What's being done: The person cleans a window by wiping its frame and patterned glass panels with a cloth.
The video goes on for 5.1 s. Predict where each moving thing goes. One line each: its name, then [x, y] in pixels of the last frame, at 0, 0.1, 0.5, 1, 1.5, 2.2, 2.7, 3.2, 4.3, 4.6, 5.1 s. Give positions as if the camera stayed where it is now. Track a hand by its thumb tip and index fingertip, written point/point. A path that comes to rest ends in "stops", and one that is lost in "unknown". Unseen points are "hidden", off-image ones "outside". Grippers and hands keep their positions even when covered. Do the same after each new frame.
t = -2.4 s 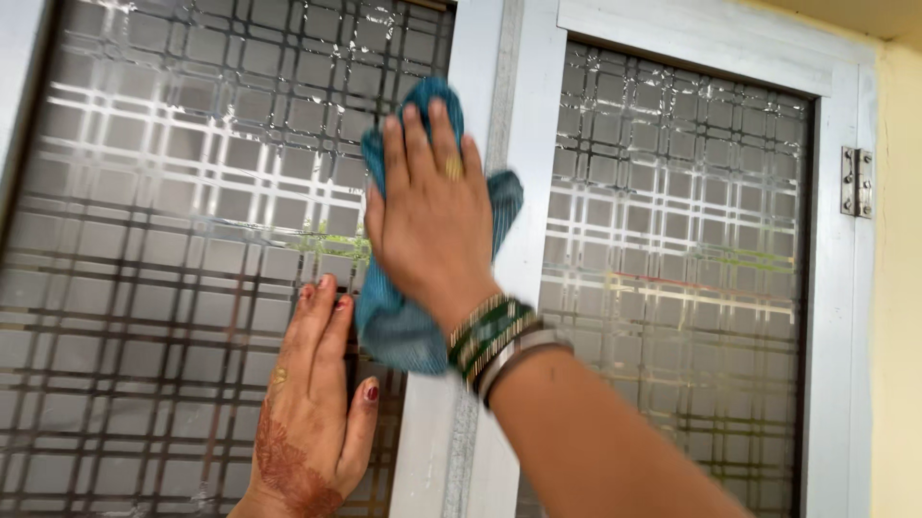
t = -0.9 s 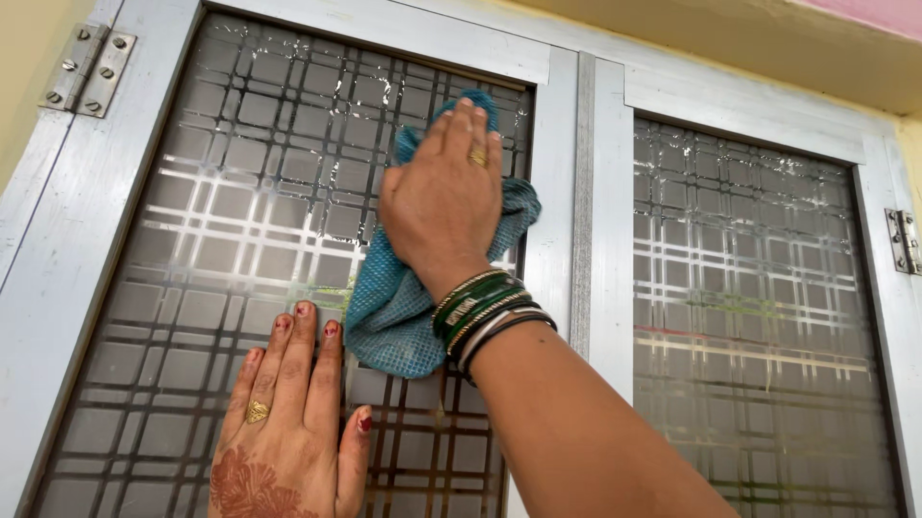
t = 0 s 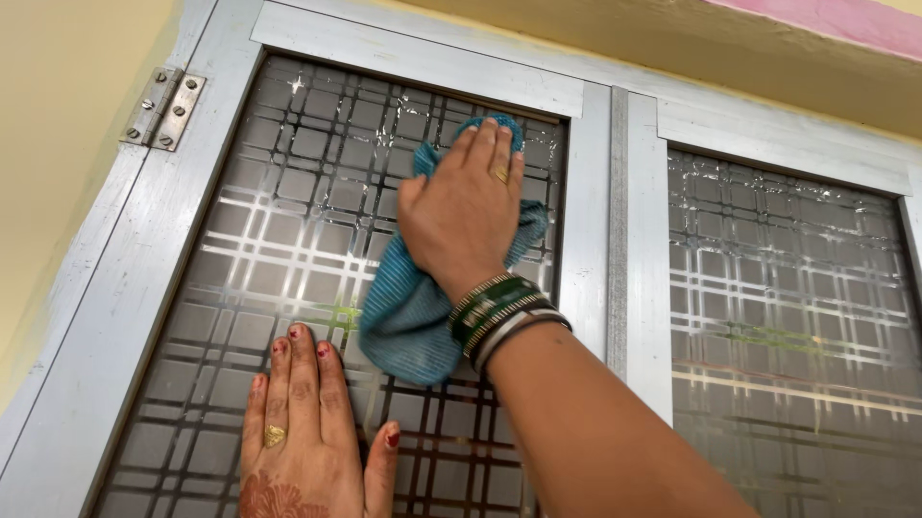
blue cleaning cloth: [439, 256] [410, 242] [339, 216] [302, 193] [392, 228] [414, 240] [327, 197] [291, 243] [363, 262] [338, 374] [407, 405]
left hand: [384, 418]/[316, 346] [386, 422]/[317, 348] [381, 414]/[316, 347] [382, 414]/[319, 349] [370, 416]/[312, 353] [375, 420]/[313, 350] [375, 428]/[310, 344] [312, 441]/[264, 348] [230, 296]/[213, 203] [200, 303]/[193, 202] [190, 307]/[209, 214]
right hand: [419, 180]/[470, 126] [398, 159]/[448, 109] [314, 133]/[370, 81] [250, 131]/[263, 86] [359, 162]/[385, 94] [391, 161]/[440, 115] [273, 136]/[274, 73] [232, 215]/[227, 150] [312, 233]/[309, 155] [280, 354]/[260, 269] [369, 390]/[317, 316]

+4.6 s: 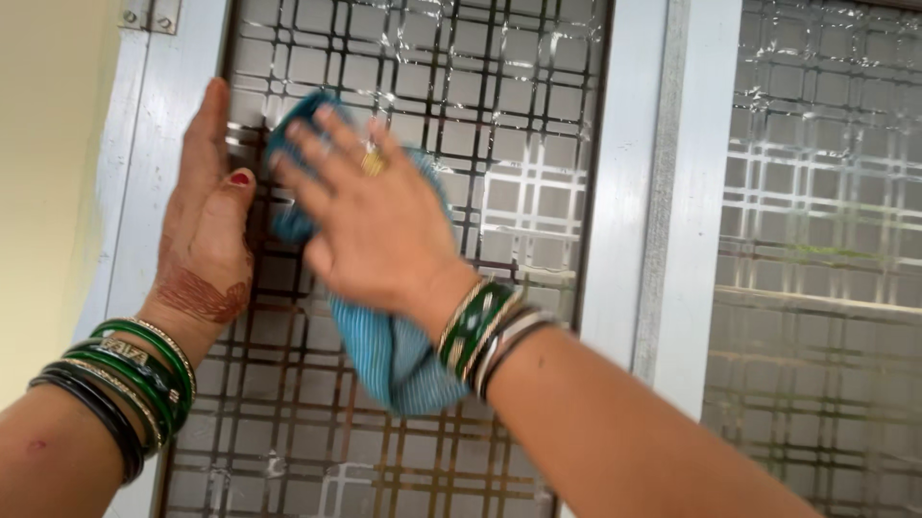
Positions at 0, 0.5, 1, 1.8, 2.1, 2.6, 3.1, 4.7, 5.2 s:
blue cleaning cloth: [377, 259] [446, 287] [489, 221] [316, 144] [306, 180] [287, 342] [292, 415] [399, 409] [483, 237]
left hand: [236, 189]/[208, 83] [228, 194]/[226, 95] [254, 198]/[258, 116] [206, 174]/[189, 86] [38, 106]/[53, 37] [201, 157]/[191, 82] [237, 189]/[282, 117] [336, 246]/[315, 164] [341, 238]/[320, 177]
right hand: [320, 240]/[288, 155] [409, 273]/[351, 203] [471, 169]/[504, 85] [252, 71]/outside [237, 133]/[222, 50] [218, 328]/[203, 246] [235, 413]/[191, 338] [362, 408]/[331, 325] [467, 187]/[504, 111]

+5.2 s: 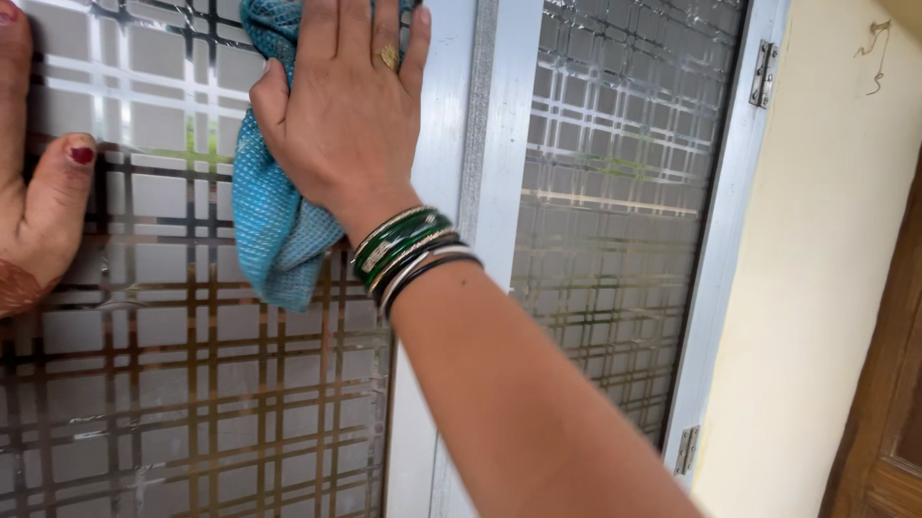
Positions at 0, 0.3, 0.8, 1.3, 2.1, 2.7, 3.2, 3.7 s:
blue cleaning cloth: [303, 144] [319, 237] [318, 428] [208, 391] [277, 430] [114, 409] outside [129, 359]
right hand: [275, 79]/outside [302, 185]/[366, 106] [271, 417]/[345, 338] [142, 332]/[229, 238] [240, 369]/[313, 297] outside/[60, 282] outside [28, 341]/[33, 227]

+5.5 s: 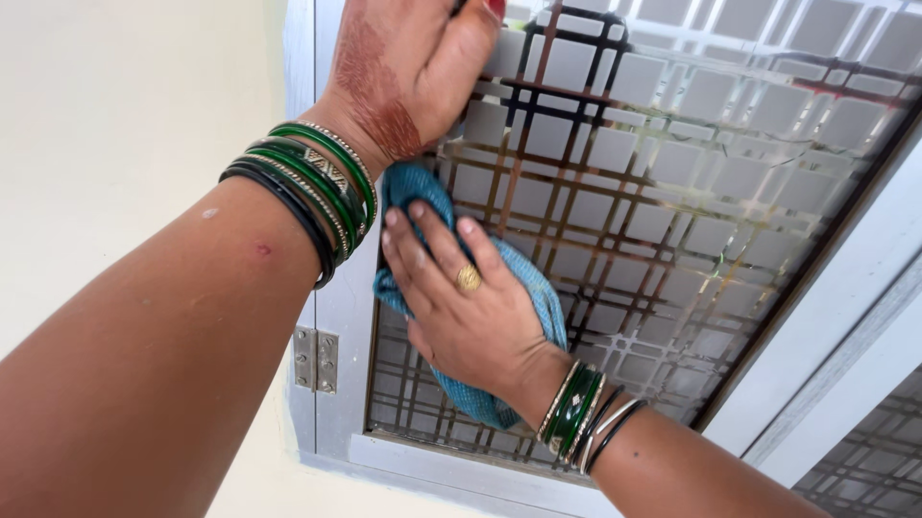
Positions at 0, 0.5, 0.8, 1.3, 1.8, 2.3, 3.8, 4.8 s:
blue cleaning cloth: [468, 295] [471, 348] [477, 358] [487, 386] [477, 424] [568, 472] outside outside
left hand: [470, 26]/[487, 10] [492, 55]/[489, 49] unknown
right hand: [415, 311]/[393, 228] [419, 349]/[387, 298] [422, 367]/[392, 322] [414, 439]/[390, 415] [416, 477]/[385, 446] [496, 508]/[478, 470] [577, 502]/[575, 468] outside/[610, 482]

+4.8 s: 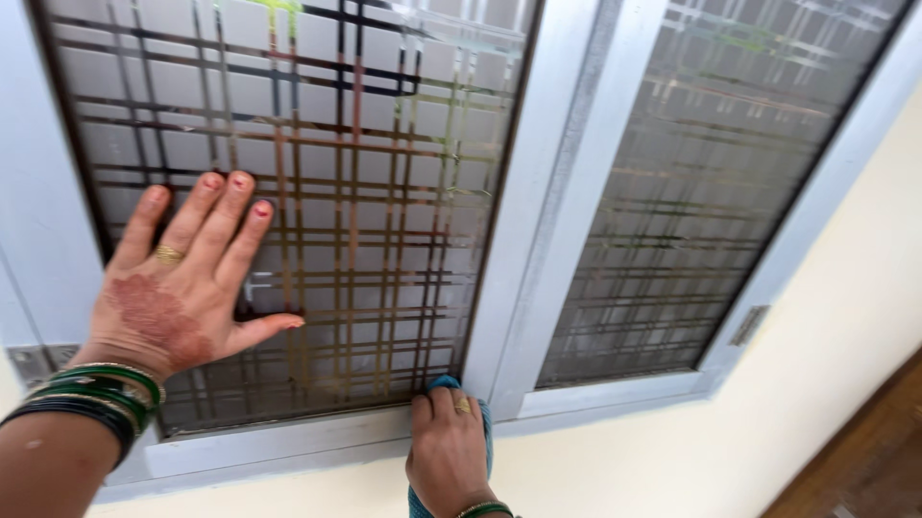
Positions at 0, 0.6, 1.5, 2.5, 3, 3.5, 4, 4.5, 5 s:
blue cleaning cloth: [449, 439] [475, 386] [372, 459] [268, 370] [273, 33] [249, 44] [251, 96] [175, 38] [124, 52]
left hand: [294, 320]/[259, 203] [288, 326]/[251, 207] [284, 323]/[249, 204] [209, 282]/[222, 192] [214, 275]/[165, 162] [233, 122]/outside [259, 106]/outside [278, 15]/outside [229, 25]/outside
right hand: [427, 430]/[420, 403] [449, 402]/[450, 360] [355, 461]/[370, 410] [201, 391]/[199, 335] outside [274, 15]/outside [305, 123]/[259, 20] [358, 76]/outside [353, 67]/outside

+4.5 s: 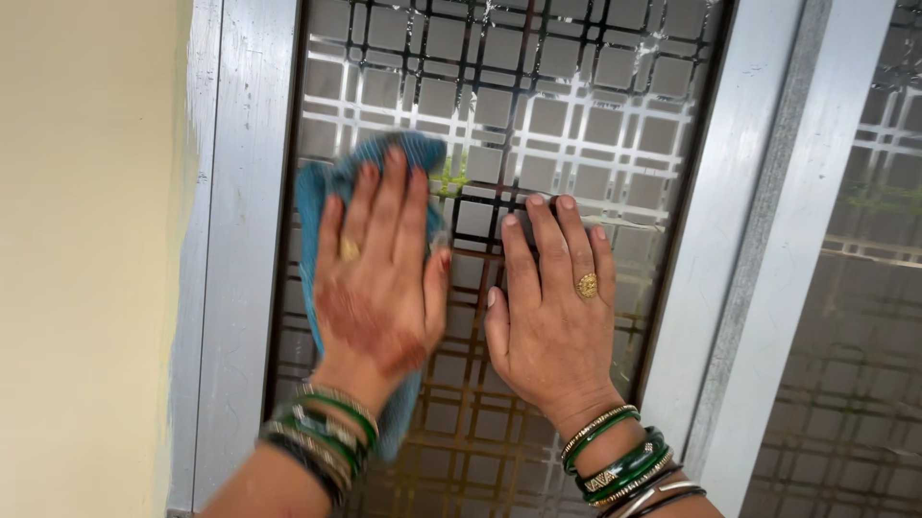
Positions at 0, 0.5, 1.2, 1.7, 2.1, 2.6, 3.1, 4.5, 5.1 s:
blue cleaning cloth: [367, 273] [333, 289] [323, 383] [364, 124] [476, 258] [470, 207] [622, 147] [730, 137] [730, 247]
left hand: [443, 253]/[415, 175] [406, 266]/[352, 190] [393, 361]/[340, 296] [462, 84]/outside [527, 337]/[548, 260] [527, 226]/[563, 140] [697, 149]/[719, 71] [826, 100]/[864, 27] [764, 279]/[795, 217]
right hand: [498, 294]/[508, 224] [495, 287]/[504, 212] [496, 285]/[506, 209] [507, 287]/[527, 209] [521, 276]/[575, 193] [566, 227]/[580, 117] [750, 135]/[815, 48] [730, 323]/[828, 263] [801, 344]/[881, 275]

